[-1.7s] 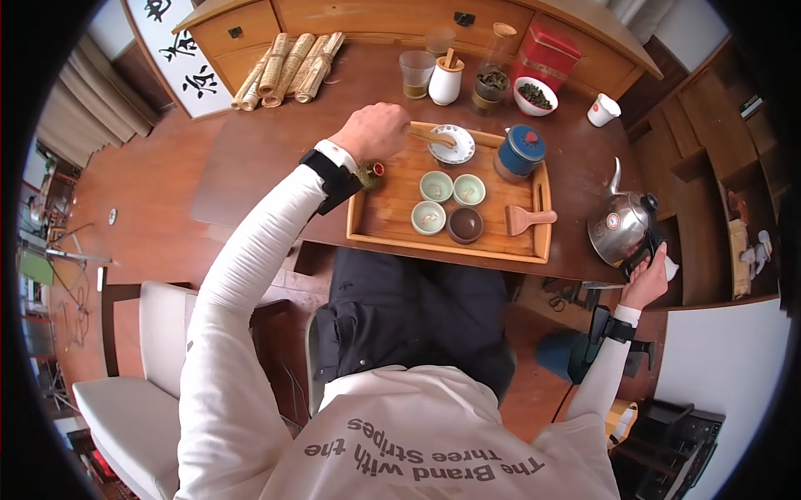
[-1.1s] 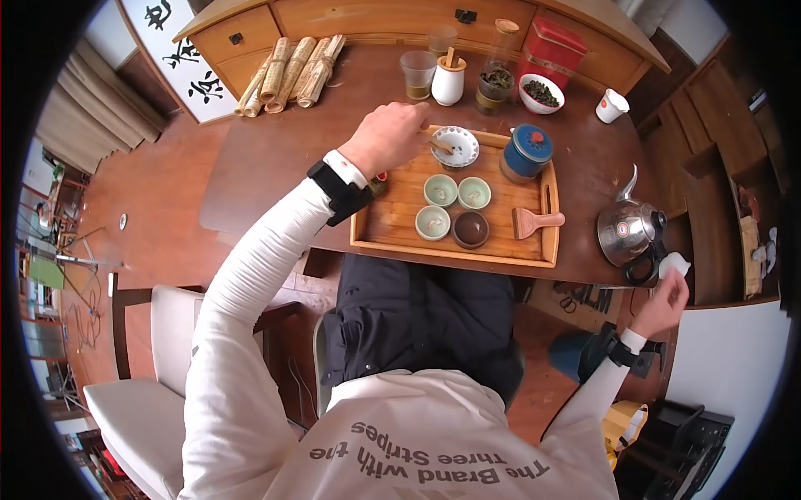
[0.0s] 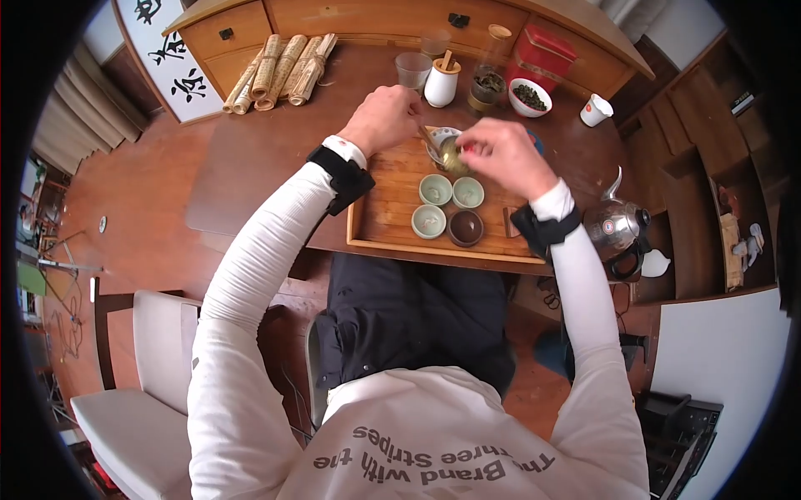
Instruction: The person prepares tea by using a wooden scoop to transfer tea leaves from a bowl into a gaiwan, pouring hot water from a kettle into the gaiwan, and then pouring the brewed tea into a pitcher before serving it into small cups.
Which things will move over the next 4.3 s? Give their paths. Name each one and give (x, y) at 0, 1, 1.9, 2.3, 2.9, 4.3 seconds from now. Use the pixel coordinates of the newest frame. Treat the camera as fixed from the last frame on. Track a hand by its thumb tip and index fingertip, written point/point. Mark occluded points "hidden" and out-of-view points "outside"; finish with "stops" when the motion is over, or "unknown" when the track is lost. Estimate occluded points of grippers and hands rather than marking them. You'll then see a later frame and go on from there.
bamboo tea tongs: (429, 139) (431, 56) (439, 122) (431, 121) (531, 128) (601, 288)
blue and white porcelain gaiwan bowl: (441, 145) (441, 145) (441, 145) (441, 145) (448, 147) (425, 115)
olive green gaiwan lid with red knob: (457, 154) (453, 145) (446, 145) (442, 142) (447, 143) (424, 106)
left hand: (418, 119)/(415, 115) (382, 76)/(391, 79) (361, 147)/(364, 138) (378, 160)/(375, 142) (453, 127)/(440, 136) (425, 88)/(431, 103)
right hand: (462, 157)/(459, 144) (442, 116)/(439, 110) (450, 145)/(453, 127) (441, 141)/(448, 128) (508, 141)/(511, 140) (582, 277)/(571, 272)

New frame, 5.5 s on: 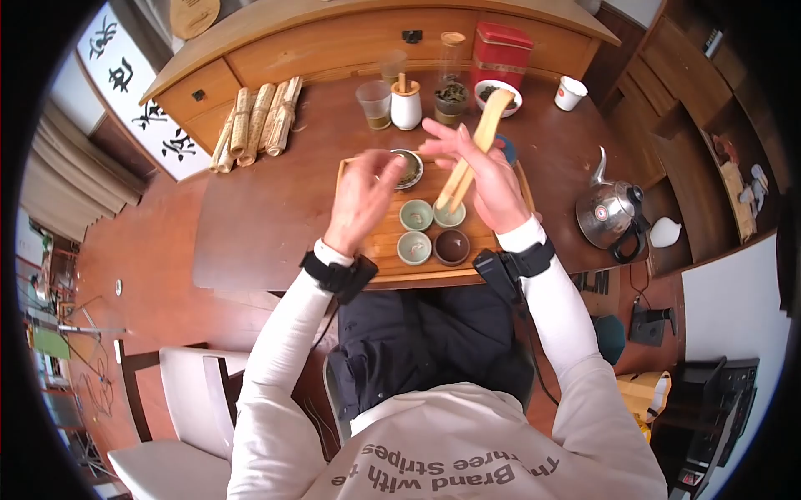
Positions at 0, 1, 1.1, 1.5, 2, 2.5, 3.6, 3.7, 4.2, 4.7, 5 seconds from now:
bamboo tea tongs: (473, 152) (299, 184) (299, 184) (297, 187) (286, 195) (291, 194) (304, 185) (307, 183) (310, 183) (311, 177) (356, 179)
blue and white porcelain gaiwan bowl: (405, 171) (391, 172) (391, 172) (378, 161) (370, 196) (393, 181) (408, 168) stops
olive green gaiwan lid with red knob: (404, 166) (392, 169) (391, 168) (377, 157) (368, 199) (391, 184) (389, 168) (391, 170) (404, 169) stops
left hand: (406, 162)/(393, 159) (321, 212)/(331, 219) (322, 212)/(331, 218) (320, 215)/(326, 218) (318, 217)/(324, 220) (322, 217)/(326, 220) (327, 216)/(330, 219) (328, 216)/(331, 219) (327, 215)/(330, 218) (322, 210)/(332, 221) (350, 214)/(366, 230)
right hand: (464, 127)/(428, 135) (395, 198)/(397, 162) (393, 195)/(396, 161) (389, 172)/(374, 149) (386, 197)/(359, 187) (406, 178)/(378, 172) (402, 186)/(395, 159) (404, 187)/(398, 161) (407, 166)/(412, 162) (401, 169)/(409, 159) (380, 208)/(385, 201)

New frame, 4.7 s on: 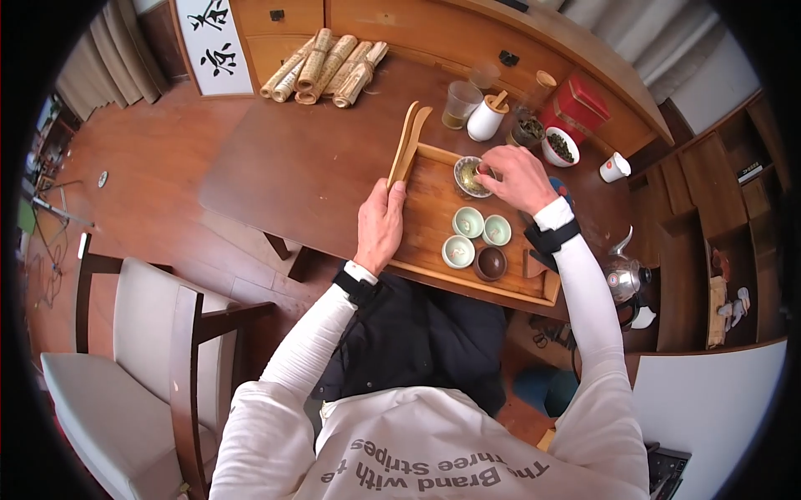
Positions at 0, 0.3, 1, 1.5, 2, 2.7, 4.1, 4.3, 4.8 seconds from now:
bamboo tea tongs: (408, 145) (456, 170) (553, 74) (508, 84) (498, 96) stops
wooden tea scoop: hidden hidden hidden hidden hidden (522, 87) (567, 107) (536, 99) (531, 110)
thin bamboo tea pick: (499, 99) (499, 99) (499, 99) hidden hidden (540, 76) (590, 128) (585, 122) (576, 118)
left hand: (396, 182)/(397, 196) (430, 197)/(432, 219) (429, 196)/(423, 171) (415, 201)/(413, 170) (415, 204)/(412, 172) (413, 188)/(410, 155) (561, 117)/(553, 124) (529, 101)/(512, 103) (522, 110)/(512, 107)
right hand: (480, 176)/(489, 170) (464, 205)/(466, 200) (539, 78)/(540, 77) (498, 90)/(500, 90) (511, 102)/(513, 95) (548, 74)/(549, 73) (595, 129)/(593, 123) (590, 118)/(581, 115) (580, 112)/(576, 114)

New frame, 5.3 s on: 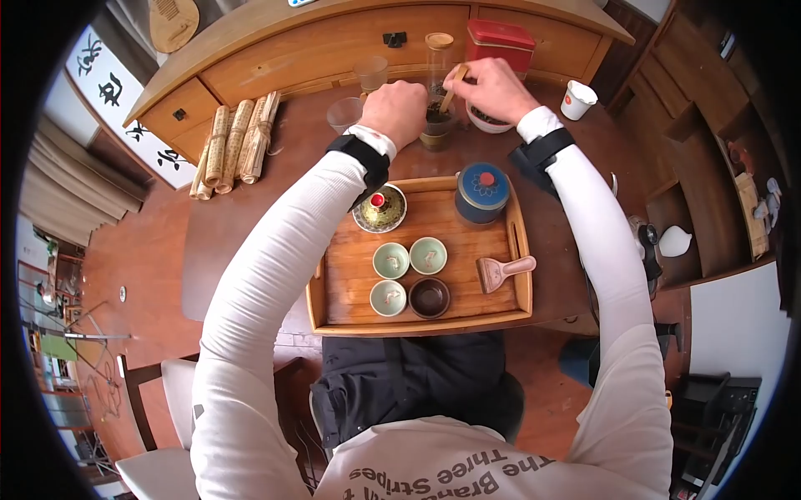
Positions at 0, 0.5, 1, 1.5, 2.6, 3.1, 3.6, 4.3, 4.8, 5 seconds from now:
wooden tea scoop: (422, 98) (435, 100) (469, 97) hidden (487, 100) (482, 97) (477, 93) (474, 93) (474, 99) hidden
thin bamboo tea pick: (453, 87) (455, 88) (524, 81) (521, 93) (516, 96) (504, 102) (519, 93) (525, 85) (531, 90) (525, 94)
left hand: (412, 112)/(409, 110) (418, 99)/(415, 94) (456, 90)/(445, 85) (474, 101)/(464, 92) (477, 89)/(465, 83) (482, 97)/(469, 94) (466, 89)/(458, 93) (458, 91)/(455, 96) (464, 90)/(451, 88) (470, 96)/(463, 91)
right hand: (449, 82)/(450, 81) (451, 83)/(452, 79) (524, 72)/(522, 72) (523, 86)/(523, 87) (516, 93)/(515, 90) (498, 104)/(496, 98) (515, 93)/(513, 89) (524, 83)/(522, 78) (532, 84)/(531, 85) (524, 90)/(523, 92)

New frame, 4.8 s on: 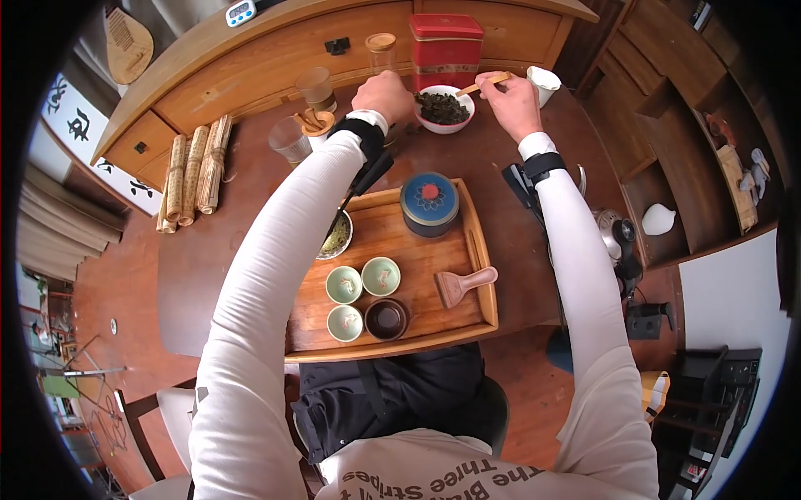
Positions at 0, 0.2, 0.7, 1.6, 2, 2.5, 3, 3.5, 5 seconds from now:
olive green gaiwan lid with red knob: (334, 234) (334, 234) (334, 234) (334, 234) (334, 234) (334, 234) (325, 231) (339, 204) (324, 238)
wooden tea scoop: (419, 101) hidden hidden (426, 85) (427, 79) (337, 115) (249, 215) (276, 236) (286, 178)
thin bamboo tea pick: (481, 84) (476, 88) (461, 93) (478, 59) (501, 52) (426, 111) (371, 167) (366, 164) (351, 85)
left hand: (407, 93)/(395, 92) (414, 98)/(408, 94) (420, 99)/(409, 93) (410, 86)/(413, 96) (411, 79)/(415, 89) (320, 123)/(330, 133) (232, 226)/(245, 227) (258, 244)/(262, 242) (265, 192)/(268, 192)
right hand: (481, 77)/(481, 78) (474, 84)/(475, 86) (459, 88)/(459, 93) (478, 55)/(476, 56) (505, 46)/(500, 45) (430, 115)/(424, 111) (324, 232)/(332, 219) (339, 204)/(339, 188) (324, 99)/(350, 93)

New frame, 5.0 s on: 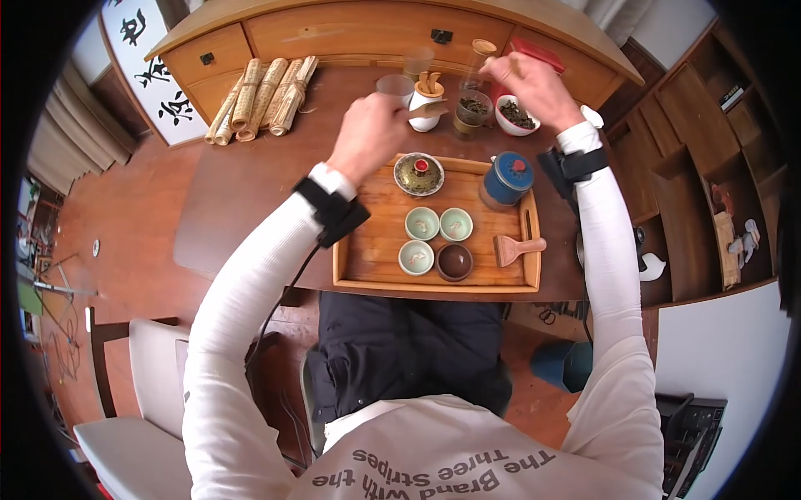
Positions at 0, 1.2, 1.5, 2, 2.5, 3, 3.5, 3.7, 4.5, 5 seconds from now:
wooden tea scoop: (424, 111) hidden hidden (463, 100) (468, 95) (464, 106) (464, 109) (463, 109) (462, 97) (460, 85)
thin bamboo tea pick: (501, 69) (504, 87) (502, 89) (507, 81) (511, 68) (503, 73) (505, 80) (504, 78) (551, 72) (504, 146)
left hand: (403, 115)/(399, 117) (469, 93)/(460, 85) (482, 94)/(476, 87) (452, 86)/(443, 90) (454, 89)/(454, 98) (450, 100)/(455, 104) (450, 103)/(455, 106) (450, 103)/(454, 108) (449, 95)/(451, 100) (448, 82)/(448, 94)
right hand: (485, 68)/(489, 74) (495, 68)/(494, 83) (494, 71)/(495, 87) (498, 61)/(497, 74) (499, 49)/(500, 62) (492, 56)/(494, 67) (495, 61)/(497, 74) (496, 58)/(497, 71) (549, 50)/(541, 58) (474, 151)/(465, 145)

